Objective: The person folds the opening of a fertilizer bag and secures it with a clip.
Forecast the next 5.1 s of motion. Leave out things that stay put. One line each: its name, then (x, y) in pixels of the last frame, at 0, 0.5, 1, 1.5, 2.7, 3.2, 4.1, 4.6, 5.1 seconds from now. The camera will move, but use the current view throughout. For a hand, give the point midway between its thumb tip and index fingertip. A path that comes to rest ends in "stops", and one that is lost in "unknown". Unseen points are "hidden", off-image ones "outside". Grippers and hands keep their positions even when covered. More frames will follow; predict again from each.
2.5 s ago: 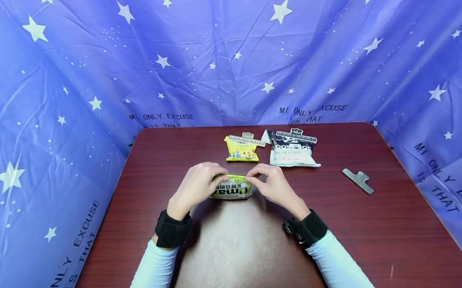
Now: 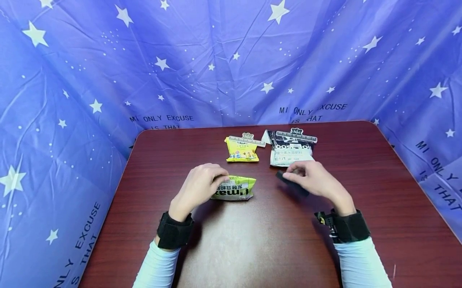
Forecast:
black bag clip: (292, 182) (274, 179) (269, 175) (262, 177) (257, 179) (257, 179) (254, 180) stops
right hand: (292, 175) (277, 179) (274, 177) (266, 180) (262, 181) (264, 183) (261, 183) (260, 183) (257, 184)

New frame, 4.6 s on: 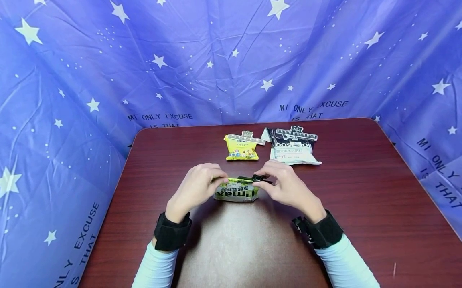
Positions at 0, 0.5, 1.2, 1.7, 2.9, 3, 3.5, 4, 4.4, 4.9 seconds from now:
green and white fertilizer bag: (237, 190) (238, 191) (238, 191) (241, 191) (240, 185) (239, 186) (235, 190) (233, 189) (213, 180) (210, 179)
black bag clip: (254, 179) (251, 180) (251, 179) (247, 180) (247, 168) (246, 168) (243, 174) (240, 172) (215, 165) (214, 163)
left hand: (234, 181) (238, 182) (232, 182) (235, 182) (240, 170) (242, 174) (256, 216) (251, 211) (233, 193) (233, 198)
right hand: (260, 183) (257, 183) (257, 183) (254, 183) (261, 170) (261, 170) (254, 175) (261, 179) (262, 181) (262, 183)

